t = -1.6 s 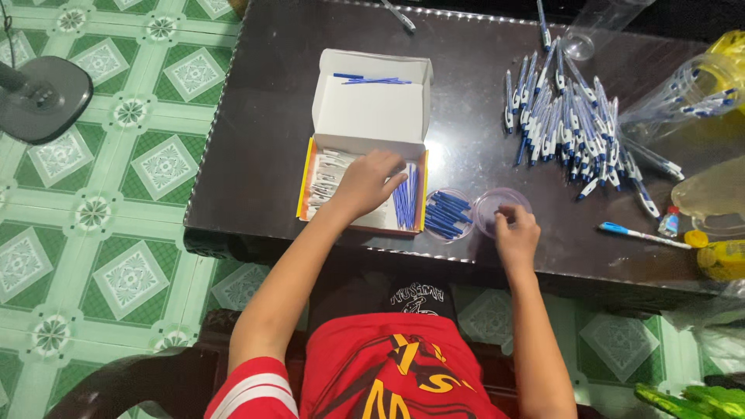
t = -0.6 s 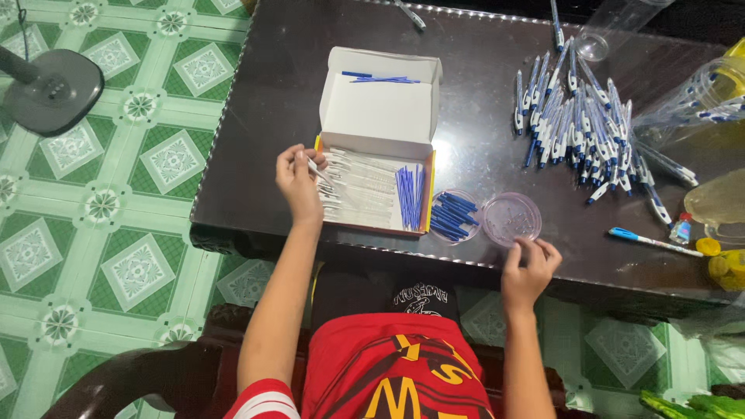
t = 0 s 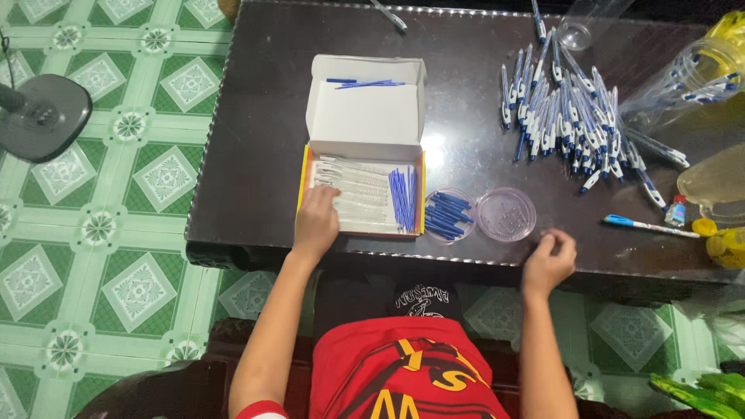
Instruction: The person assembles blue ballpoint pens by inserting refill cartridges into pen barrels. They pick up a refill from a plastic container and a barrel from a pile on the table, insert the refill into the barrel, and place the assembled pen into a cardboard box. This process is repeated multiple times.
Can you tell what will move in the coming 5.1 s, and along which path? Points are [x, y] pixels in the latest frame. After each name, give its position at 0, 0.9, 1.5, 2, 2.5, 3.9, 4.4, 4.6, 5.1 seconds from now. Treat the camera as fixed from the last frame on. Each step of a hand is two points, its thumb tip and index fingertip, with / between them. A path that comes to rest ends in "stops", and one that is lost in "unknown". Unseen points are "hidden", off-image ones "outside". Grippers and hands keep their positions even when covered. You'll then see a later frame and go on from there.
clear pen barrel with white clip: hidden [547, 130] [432, 279] [408, 307] [398, 299] [390, 299] [381, 294] [383, 291] [382, 285]
dark blue pen plunger: hidden hidden hidden hidden hidden [456, 265] [457, 214] hidden hidden
left hand: [328, 204]/[342, 191] [347, 226]/[340, 211] [463, 283]/[465, 275] [441, 312]/[436, 313] [424, 305]/[428, 297] [411, 290]/[426, 274] [401, 284]/[413, 271] [409, 289]/[427, 272] [412, 303]/[416, 282]
right hand: [551, 235]/[552, 231] [545, 157]/[549, 166] [495, 296]/[485, 306] [463, 310]/[461, 320] [453, 293]/[460, 323] [471, 260]/[463, 269] [460, 222]/[466, 205] [431, 269]/[428, 254] [426, 280]/[415, 277]

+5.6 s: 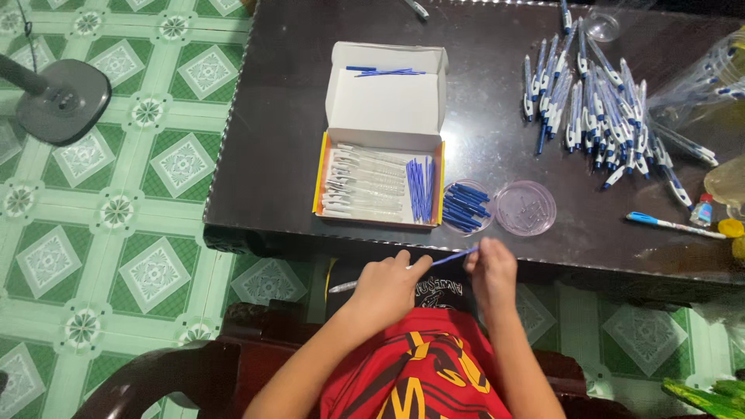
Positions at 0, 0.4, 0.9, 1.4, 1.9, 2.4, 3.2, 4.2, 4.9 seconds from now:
clear pen barrel with white clip: [375, 278] [321, 306] [355, 246] [486, 209] [425, 170] [368, 146] [366, 184] hidden hidden
clear pen barrel with white clip: hidden hidden hidden hidden hidden hidden [577, 114] [478, 212] [427, 283]
thin blue ink refill: [454, 256] [424, 178] hidden hidden hidden hidden hidden hidden hidden
left hand: [409, 279]/[428, 260] [342, 281]/[354, 262] [388, 232]/[404, 218] [515, 214]/[520, 210] [441, 164]/[452, 159] [376, 143]/[382, 111] [336, 194]/[340, 185] [508, 240]/[528, 229] [455, 271]/[455, 281]
right hand: [483, 238]/[480, 245] [423, 156]/[433, 160] [438, 189]/[443, 200] [570, 268]/[554, 267] [551, 266]/[537, 266] [539, 254]/[525, 255] [557, 138]/[566, 133] [527, 245]/[513, 258] [474, 281]/[471, 283]

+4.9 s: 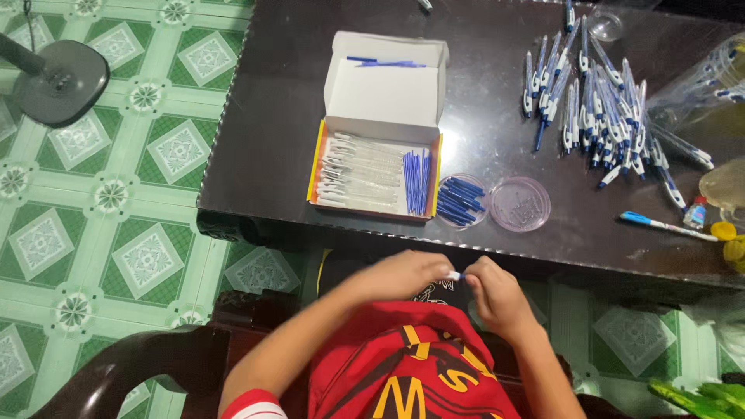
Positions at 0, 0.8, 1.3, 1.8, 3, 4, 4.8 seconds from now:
clear pen barrel with white clip: [421, 277] [399, 258] [399, 244] [409, 243] [398, 234] [386, 224] [373, 212]
dark blue pen plunger: [463, 276] [490, 238] [470, 203] hidden hidden hidden hidden
left hand: [450, 265]/[450, 276] [417, 249]/[403, 272] [414, 231]/[415, 252] [437, 255]/[429, 251] [413, 230]/[434, 221] [407, 217]/[424, 209] [400, 215]/[402, 209]
right hand: [469, 277]/[465, 279] [515, 240]/[510, 238] [481, 213]/[485, 206] [445, 249]/[438, 238] [563, 224]/[569, 221] [448, 192]/[451, 190] [519, 205]/[516, 200]

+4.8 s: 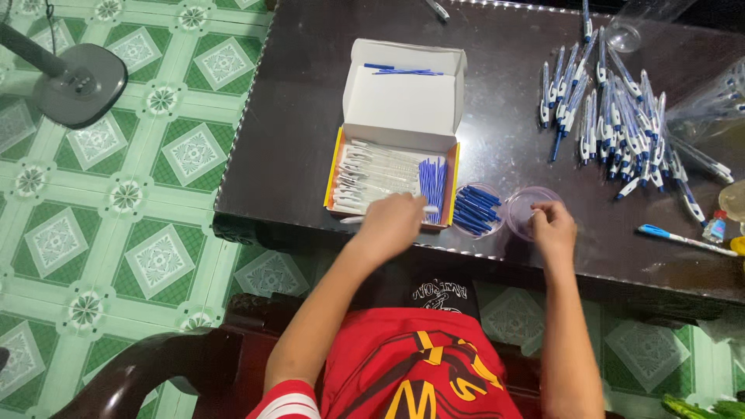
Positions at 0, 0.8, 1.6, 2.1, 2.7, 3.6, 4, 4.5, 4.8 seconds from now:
clear pen barrel with white clip: [390, 214] [381, 155] hidden hidden hidden hidden hidden hidden hidden
clear pen barrel with white clip: hidden hidden [595, 114] [591, 115] [447, 278] [405, 295] [407, 256] [408, 257] [404, 249]
dark blue pen plunger: hidden hidden hidden hidden hidden [476, 277] [484, 209] hidden hidden
left hand: [417, 217]/[419, 212] [366, 160]/[363, 147] [335, 203]/[336, 197] [303, 254]/[304, 249] [483, 292]/[474, 279] [422, 283]/[421, 305] [417, 241]/[431, 253] [440, 251]/[432, 257] [435, 260]/[429, 252]
right hand: [535, 210]/[532, 206] [583, 227]/[575, 228] [570, 129]/[578, 126] [576, 126]/[577, 140] [503, 295]/[497, 318] [507, 276]/[505, 275] [497, 211]/[497, 207] [451, 252]/[448, 231] [446, 256]/[444, 247]

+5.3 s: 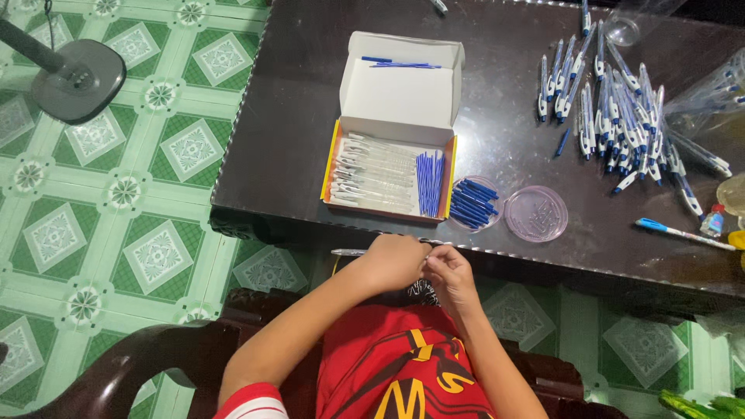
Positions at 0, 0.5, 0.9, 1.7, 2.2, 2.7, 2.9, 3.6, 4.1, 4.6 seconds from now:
clear pen barrel with white clip: [382, 253] [366, 265] [357, 277] [368, 289] [396, 267] [408, 146] [420, 142] [373, 186] hidden hidden
clear pen barrel with white clip: hidden hidden hidden hidden hidden hidden hidden hidden [587, 97] [613, 131]
thin blue ink refill: [428, 256] [439, 266] [475, 201] hidden hidden hidden hidden hidden hidden hidden
left hand: [424, 264]/[419, 259] [409, 269]/[413, 260] [399, 268]/[405, 263] [409, 281]/[414, 275] [436, 271]/[436, 264] [434, 145]/[435, 134] [424, 112]/[431, 96] [337, 185]/[350, 175] [343, 185]/[355, 176] [362, 214]/[370, 199]
right hand: [427, 257]/[430, 255] [443, 267]/[444, 260] [487, 181]/[486, 189] [419, 265]/[411, 272] [458, 265]/[455, 266] [542, 216]/[545, 215] [539, 225]/[542, 223] [571, 147]/[576, 145] [563, 111]/[577, 105] [616, 147]/[615, 145]

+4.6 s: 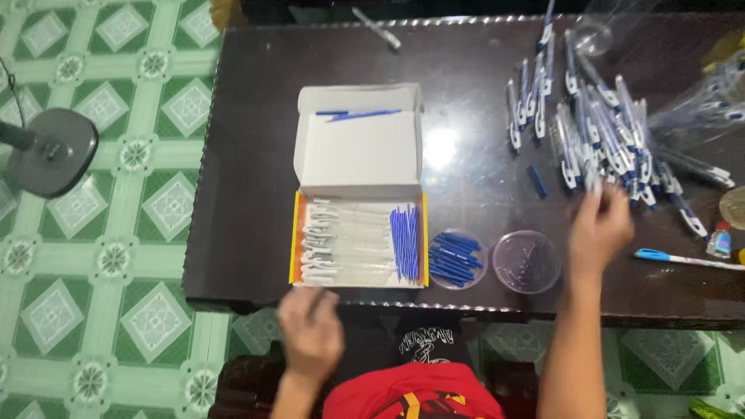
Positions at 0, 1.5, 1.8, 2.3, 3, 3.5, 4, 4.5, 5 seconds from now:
clear pen barrel with white clip: [592, 172] outside outside [387, 414] [384, 350] [380, 339] [364, 376] [342, 380] [371, 384]
dark blue pen plunger: hidden outside outside [480, 284] hidden hidden hidden hidden hidden
thin blue ink refill: hidden hidden hidden hidden hidden [425, 325] [431, 330] [410, 230] hidden
left hand: [326, 314]/[333, 296] outside outside [405, 401]/[433, 393] [401, 354]/[421, 339] [418, 349]/[428, 330] [392, 379]/[411, 352] [362, 339]/[359, 322] [386, 341]/[379, 326]
right hand: [598, 191]/[597, 187] outside outside [488, 291]/[488, 291] [424, 337]/[420, 323] [421, 342]/[424, 335] [457, 315]/[450, 314] [401, 198]/[413, 203] [439, 297]/[444, 287]

